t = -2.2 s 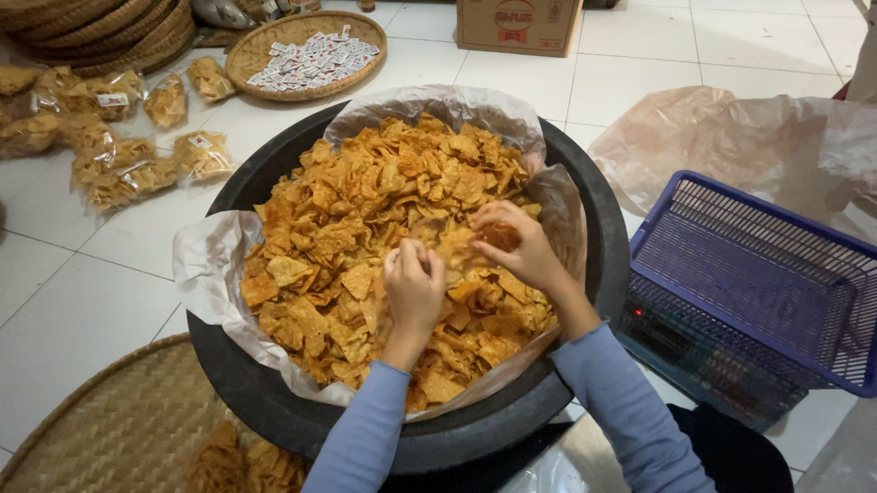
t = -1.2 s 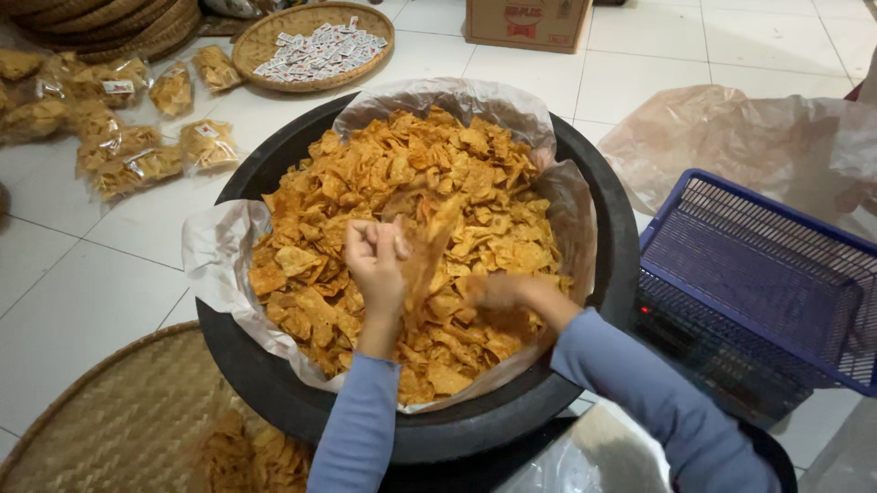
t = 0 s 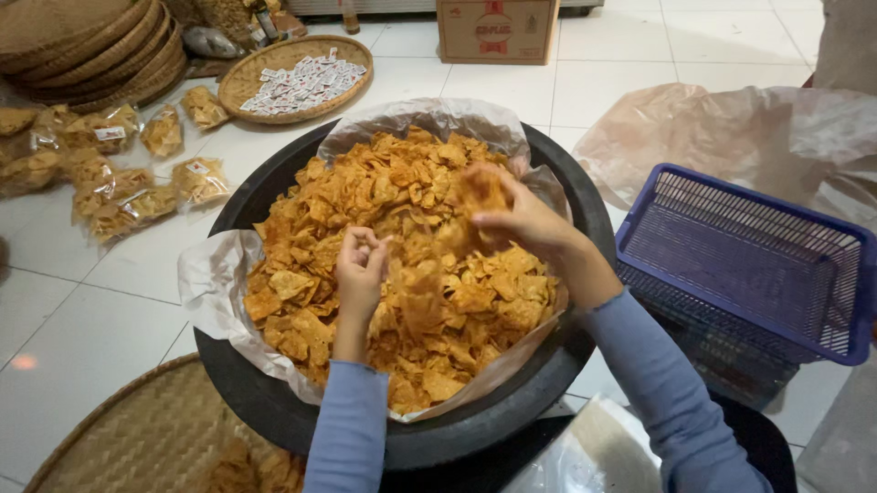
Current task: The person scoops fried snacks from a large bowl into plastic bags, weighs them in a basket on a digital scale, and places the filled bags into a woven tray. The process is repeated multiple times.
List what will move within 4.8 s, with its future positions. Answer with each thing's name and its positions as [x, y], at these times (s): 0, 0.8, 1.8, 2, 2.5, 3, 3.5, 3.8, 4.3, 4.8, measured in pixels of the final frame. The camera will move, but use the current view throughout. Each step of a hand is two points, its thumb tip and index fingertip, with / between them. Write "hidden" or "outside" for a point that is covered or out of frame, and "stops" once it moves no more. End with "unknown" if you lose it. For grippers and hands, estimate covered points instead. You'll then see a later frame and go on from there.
clear plastic bag of fried chips: [415, 274] [421, 278] [404, 270] [369, 262] [416, 284] [415, 275] [432, 285] [425, 287] stops
left hand: [382, 242]/[373, 249] [379, 242]/[367, 246] [369, 249]/[363, 244] [346, 240]/[344, 240] [398, 248]/[398, 244] [388, 246]/[387, 244] [418, 266]/[414, 262] [413, 264]/[403, 259] [392, 256]/[393, 253] [394, 249]/[392, 244]
right hand: [476, 221]/[466, 175] [415, 243]/[406, 217] [437, 334]/[446, 310] [408, 365]/[402, 321] [457, 373]/[438, 347] [473, 361]/[453, 342] [479, 231]/[472, 196] [434, 256]/[423, 226] [460, 211]/[453, 204] [499, 366]/[484, 344]

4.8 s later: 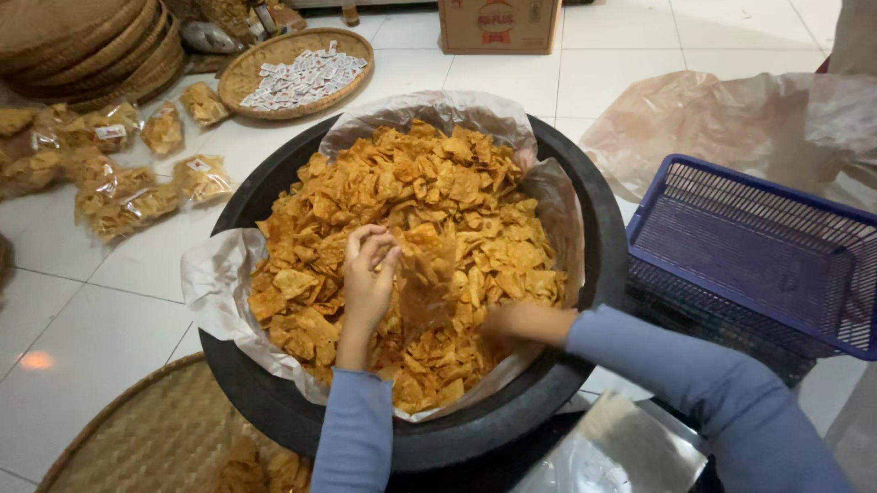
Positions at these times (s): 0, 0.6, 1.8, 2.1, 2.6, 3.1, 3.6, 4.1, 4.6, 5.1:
clear plastic bag of fried chips: [425, 278] [416, 283] [443, 306] [441, 302] [436, 295] [440, 298] [444, 322] [702, 201] [753, 266] [728, 262]
left hand: [397, 245]/[395, 240] [400, 254]/[400, 248] [434, 271]/[429, 271] [431, 269]/[427, 268] [414, 263]/[409, 258] [416, 265]/[414, 257] [444, 267]/[432, 260] [671, 155]/[665, 143] [724, 268]/[740, 252] [609, 302]/[645, 286]
right hand: [503, 364]/[487, 342] [499, 249]/[492, 237] [454, 262]/[430, 256] [457, 249]/[438, 244] [469, 276]/[470, 274] [499, 280]/[486, 249] [673, 339]/[674, 331] [685, 348]/[690, 324] [694, 344]/[693, 329] [682, 344]/[679, 336]

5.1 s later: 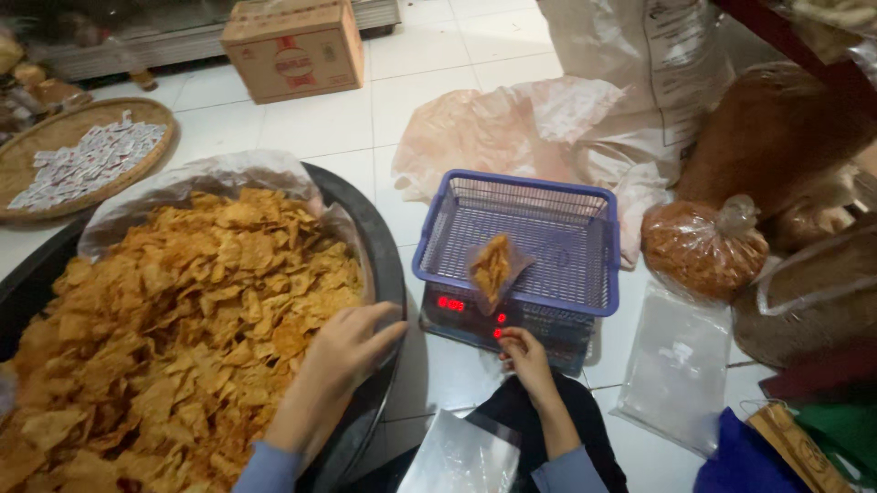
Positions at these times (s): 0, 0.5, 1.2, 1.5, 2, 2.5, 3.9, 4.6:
left hand: [380, 347]/[400, 325] [154, 381]/[140, 361] [173, 368]/[170, 349] [183, 366]/[179, 350] [179, 369]/[177, 353] [185, 366]/[183, 352] [193, 371]/[188, 353] [203, 370]/[198, 351]
right hand: [503, 342]/[502, 334] [251, 406]/[226, 379] [248, 412]/[239, 394] [438, 311]/[441, 293] [495, 278]/[511, 273] [495, 301]/[520, 302] [316, 437]/[311, 435] [475, 313]/[488, 284]

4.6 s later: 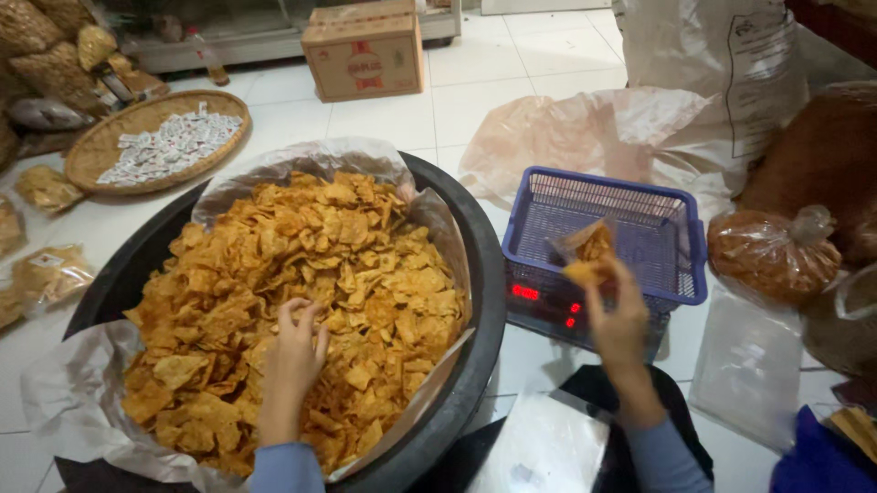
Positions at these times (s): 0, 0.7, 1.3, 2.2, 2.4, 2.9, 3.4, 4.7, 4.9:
clear plastic bag of fried chips: [589, 246] [589, 246] [589, 246] [601, 254] [597, 252] [565, 147] outside outside outside
left hand: [323, 326]/[318, 308] [316, 327]/[311, 311] [322, 328]/[319, 312] [588, 266]/[562, 281] [578, 255]/[566, 270] [483, 164]/[512, 166] outside outside outside
right hand: [590, 286]/[608, 258] [594, 271]/[590, 239] [618, 328]/[625, 312] [568, 341]/[565, 332] [570, 339]/[563, 331] [567, 335]/[562, 331] [572, 353]/[570, 346] [544, 349]/[541, 339] [543, 353]/[540, 343]

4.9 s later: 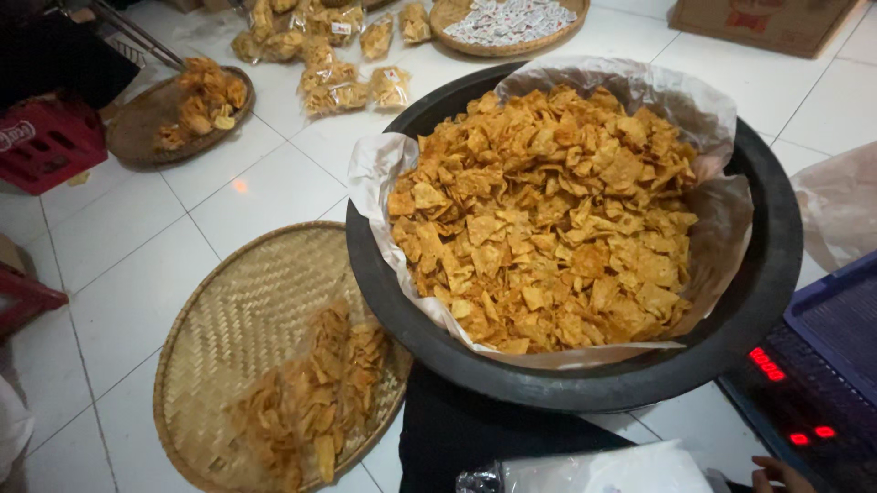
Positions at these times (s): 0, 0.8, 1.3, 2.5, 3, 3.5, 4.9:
empty clear plastic bag: hidden hidden hidden outside outside [753, 491] outside
left hand: [371, 413]/[365, 402] outside [694, 471]/[693, 441] outside outside outside outside
right hand: [740, 435]/[746, 424] [744, 438]/[748, 421] [751, 475]/[754, 461] outside outside outside outside

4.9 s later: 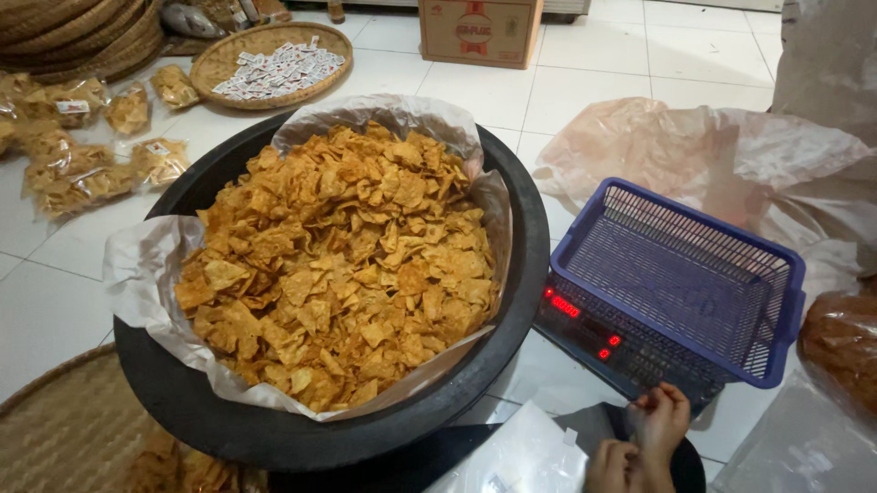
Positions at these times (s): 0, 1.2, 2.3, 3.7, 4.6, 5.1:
empty clear plastic bag: [596, 418] [596, 395] [450, 284] [284, 259] [331, 290] [314, 297]
left hand: [635, 454]/[633, 448] [596, 434]/[611, 416] [509, 378]/[511, 366] [309, 256]/[310, 239] [334, 274]/[336, 269] [355, 296]/[357, 299]
right hand: [660, 388]/[664, 381] [676, 412]/[682, 405] [513, 413]/[501, 383] [378, 300]/[388, 279] [405, 273]/[418, 255] [385, 277]/[393, 250]

